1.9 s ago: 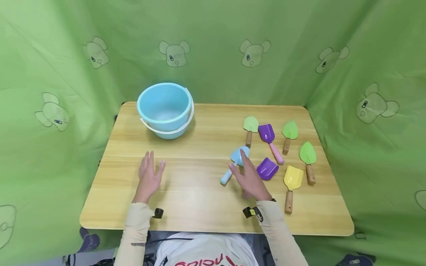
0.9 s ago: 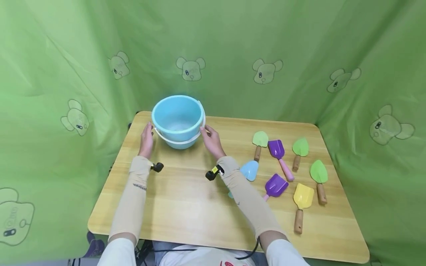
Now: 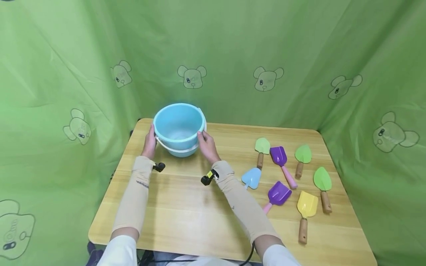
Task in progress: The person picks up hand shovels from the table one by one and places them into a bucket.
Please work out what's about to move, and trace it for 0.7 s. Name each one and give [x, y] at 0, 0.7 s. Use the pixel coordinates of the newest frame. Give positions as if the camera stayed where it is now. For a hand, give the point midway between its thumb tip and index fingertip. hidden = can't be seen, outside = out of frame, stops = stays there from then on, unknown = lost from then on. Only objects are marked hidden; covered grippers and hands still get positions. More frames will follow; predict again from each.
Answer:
light blue bucket: [180, 129] [181, 139]
left hand: [167, 123] [170, 137]
right hand: [210, 130] [214, 138]

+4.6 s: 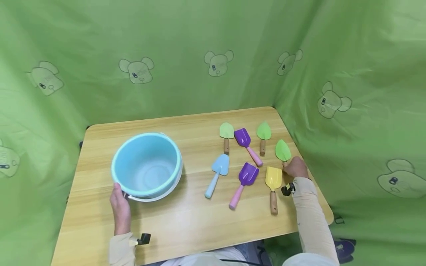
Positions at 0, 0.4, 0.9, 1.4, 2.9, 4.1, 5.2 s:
green leaf-shaped shovel with wooden handle: [285, 157] [285, 157] [279, 153] [266, 147] [231, 136] [183, 145] [146, 166]
right hand: [296, 167] [296, 166] [289, 163] [279, 157] [253, 146] [207, 149] [167, 159]

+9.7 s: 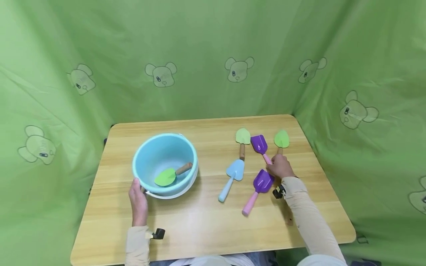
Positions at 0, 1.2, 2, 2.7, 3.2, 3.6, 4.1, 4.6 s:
purple shovel with pink handle: [264, 154] [257, 149] [249, 144] [237, 139] [221, 139] [212, 140] [199, 143] [184, 153]
right hand: [278, 166] [273, 161] [268, 154] [260, 150] [246, 149] [239, 149] [227, 148] [210, 154]

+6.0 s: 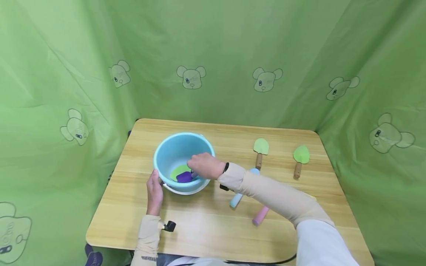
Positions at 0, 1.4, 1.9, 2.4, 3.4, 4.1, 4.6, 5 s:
green leaf-shaped shovel with wooden handle: [300, 161] [300, 161] [300, 161] [300, 161] [304, 157] [300, 156] [289, 157] [284, 154]
right hand: [203, 173] [301, 165] [313, 178] [310, 182] [311, 168] [309, 166] [300, 168] [294, 166]

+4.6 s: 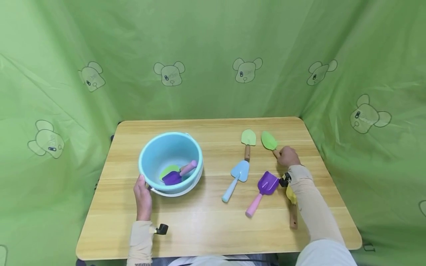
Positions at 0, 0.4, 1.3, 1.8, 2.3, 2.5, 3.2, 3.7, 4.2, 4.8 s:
green leaf-shaped shovel with wooden handle: [274, 148] [268, 145] [252, 143] [245, 142] [238, 139] [235, 138] [221, 138] [212, 139] [199, 142] [181, 156]
right hand: [287, 157] [281, 156] [270, 150] [266, 150] [259, 147] [256, 147] [249, 146] [241, 145] [226, 145] [204, 156]

